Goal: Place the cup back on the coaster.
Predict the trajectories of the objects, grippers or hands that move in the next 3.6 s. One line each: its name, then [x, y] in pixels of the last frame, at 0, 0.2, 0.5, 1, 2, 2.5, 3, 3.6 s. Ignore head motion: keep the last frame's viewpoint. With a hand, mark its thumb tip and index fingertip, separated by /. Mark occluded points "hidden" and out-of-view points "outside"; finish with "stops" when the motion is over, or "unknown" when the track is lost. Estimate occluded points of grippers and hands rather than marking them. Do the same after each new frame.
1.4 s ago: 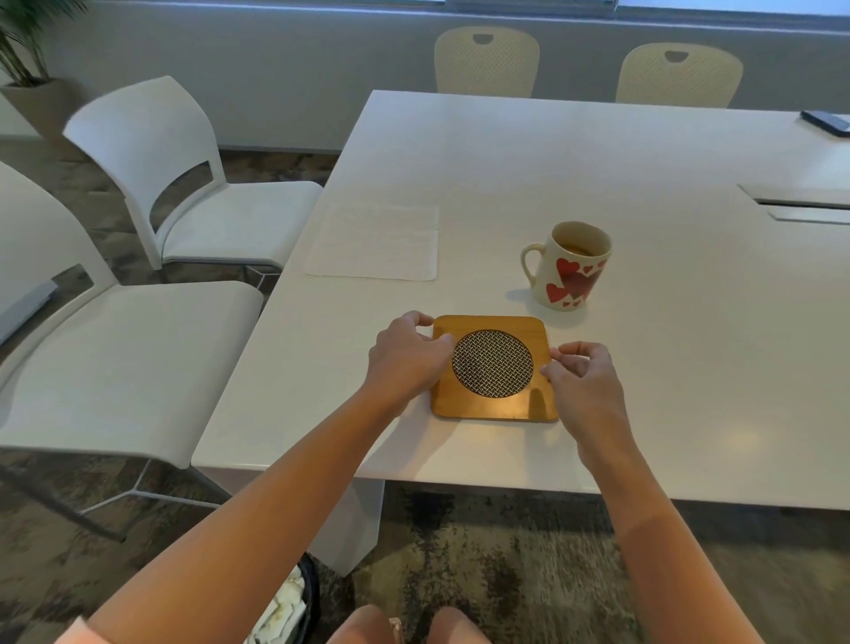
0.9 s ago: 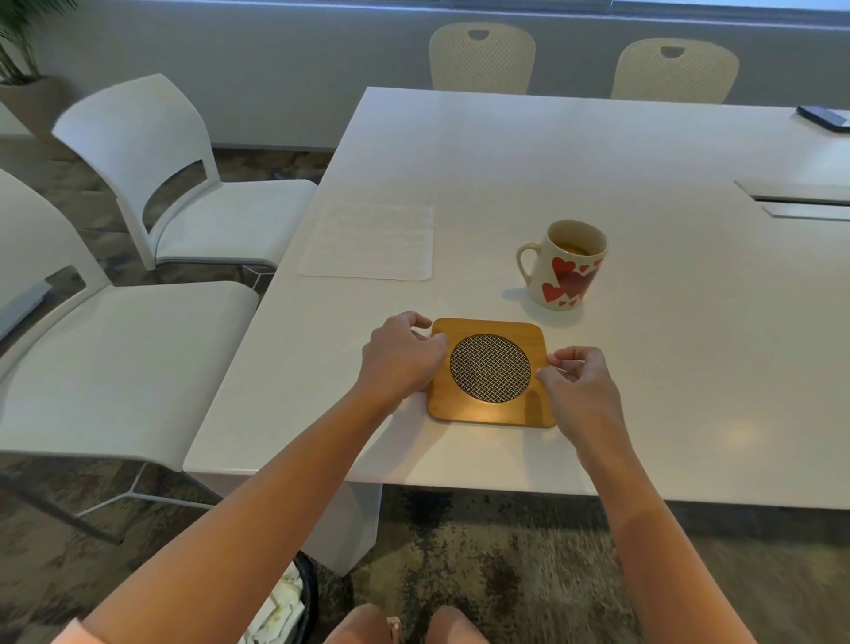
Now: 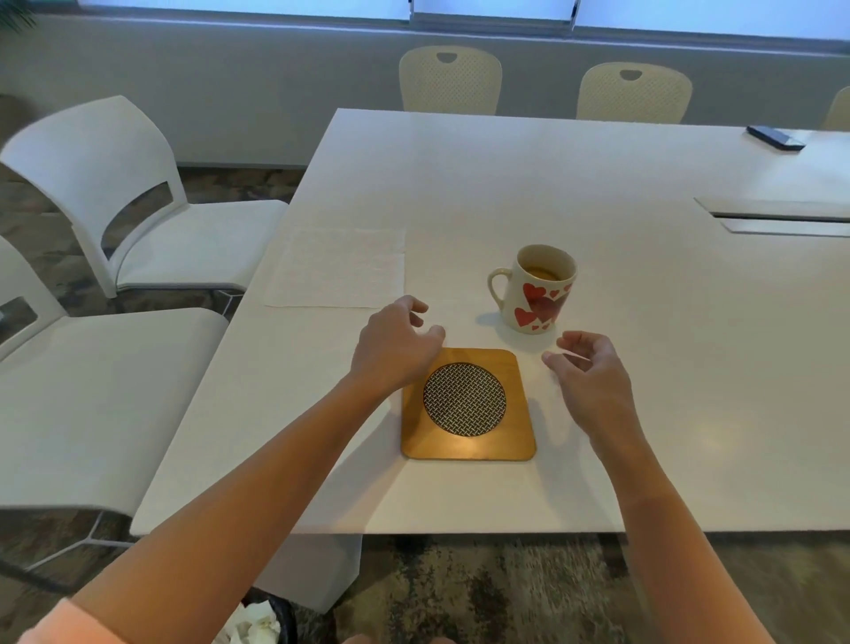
white mug with red hearts: [538, 289] [538, 289] [538, 289] [538, 287] [509, 340] [475, 364] [464, 372] [465, 373]
left hand: [440, 323]/[425, 302] [470, 300]/[459, 277] [496, 281]/[490, 260] [506, 276]/[502, 282] [469, 324]/[464, 329] [432, 349]/[429, 352] [419, 357]/[416, 359] [422, 355]/[418, 360]
right hand: [545, 349]/[565, 332] [544, 314]/[586, 293] [523, 311]/[569, 269] [518, 308]/[553, 267] [486, 364]/[526, 304] [447, 388]/[495, 325] [434, 393]/[485, 328] [437, 397]/[486, 333]

